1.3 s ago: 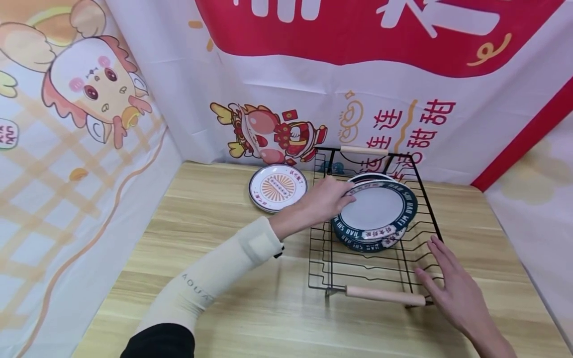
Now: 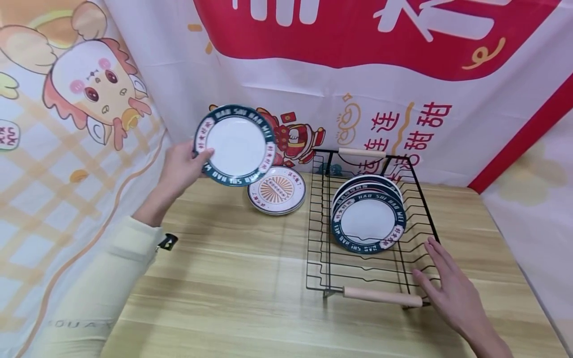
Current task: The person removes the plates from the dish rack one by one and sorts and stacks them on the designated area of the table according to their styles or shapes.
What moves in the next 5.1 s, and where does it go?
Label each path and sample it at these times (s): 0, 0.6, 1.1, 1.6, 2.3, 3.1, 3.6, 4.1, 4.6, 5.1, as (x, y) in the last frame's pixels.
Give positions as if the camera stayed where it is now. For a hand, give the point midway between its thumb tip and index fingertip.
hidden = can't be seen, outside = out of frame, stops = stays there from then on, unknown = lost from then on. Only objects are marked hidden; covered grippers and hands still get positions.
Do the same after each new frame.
white plate with lettered teal rim: (235, 145) (195, 175) (200, 188) (205, 191) (206, 193) stops
left hand: (208, 151) (175, 185) (182, 196) (186, 200) (187, 205) (188, 210) (177, 200) (246, 168) (323, 180) (353, 200)

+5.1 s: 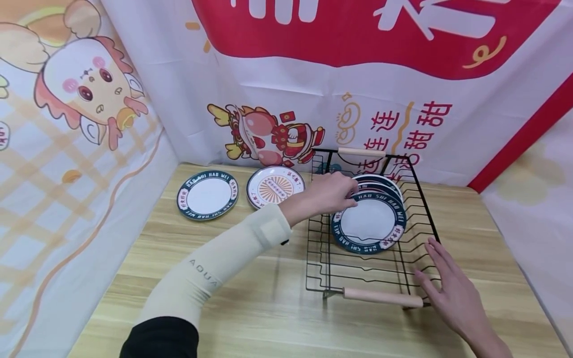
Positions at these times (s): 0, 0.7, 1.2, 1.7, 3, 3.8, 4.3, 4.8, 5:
white plate with lettered teal rim: (368, 222) (369, 221) (369, 222) (368, 221) (373, 201) (308, 169) (252, 165) (203, 172) (197, 179)
left hand: (353, 201) (355, 200) (353, 202) (354, 205) (351, 190) (279, 168) (222, 170) (181, 180) (175, 186)

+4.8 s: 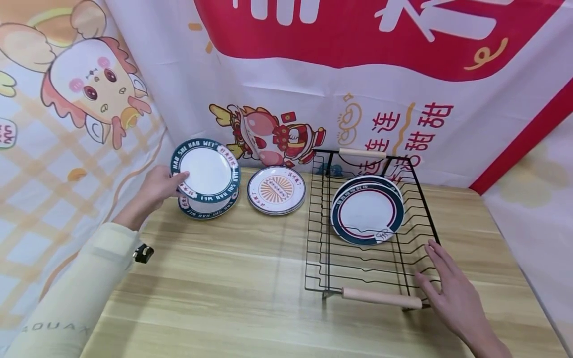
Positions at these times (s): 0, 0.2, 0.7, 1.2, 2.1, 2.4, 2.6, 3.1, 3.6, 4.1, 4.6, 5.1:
white plate with lettered teal rim: (205, 171) (199, 178) (197, 188) (200, 193) (206, 195) stops
left hand: (183, 179) (177, 185) (178, 195) (180, 201) (186, 210) (186, 209) (185, 210) (183, 209) (178, 195) (206, 171) (280, 167) (325, 181)

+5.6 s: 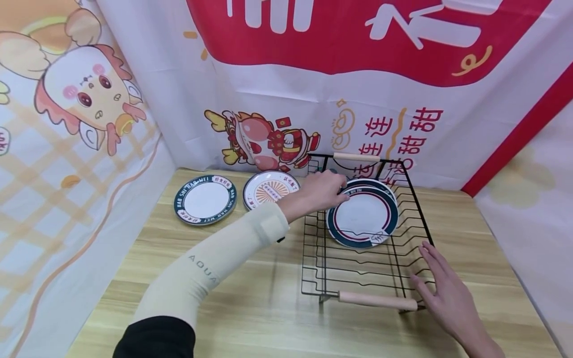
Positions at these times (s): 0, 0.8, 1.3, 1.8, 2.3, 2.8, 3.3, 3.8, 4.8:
teal-rimmed plate with red ring: (362, 217) (363, 216) (363, 216) (363, 211) (364, 195) (322, 184) (259, 205) (237, 232) (237, 252)
left hand: (341, 194) (349, 194) (346, 204) (345, 199) (341, 185) (296, 175) (234, 198) (208, 226) (214, 246)

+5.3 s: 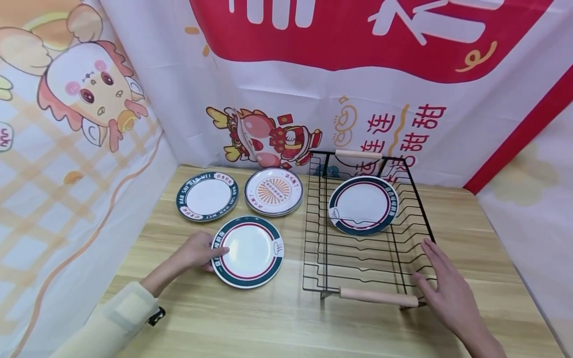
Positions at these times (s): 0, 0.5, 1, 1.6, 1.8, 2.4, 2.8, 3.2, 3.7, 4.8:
left hand: (220, 253) (224, 256) (218, 247) (256, 208) (279, 199) (326, 185) (334, 188) (340, 193) stops

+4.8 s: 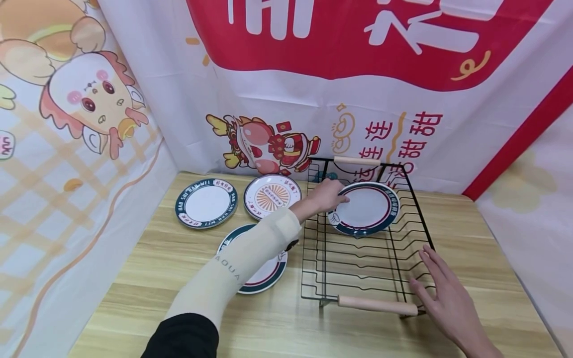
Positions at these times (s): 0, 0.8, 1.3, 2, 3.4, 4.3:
teal-rimmed plate with red ring: (363, 209) (355, 195) (330, 190) (279, 196) (238, 248) (246, 256)
left hand: (342, 201) (331, 192) (304, 192) (255, 200) (217, 242) (219, 261)

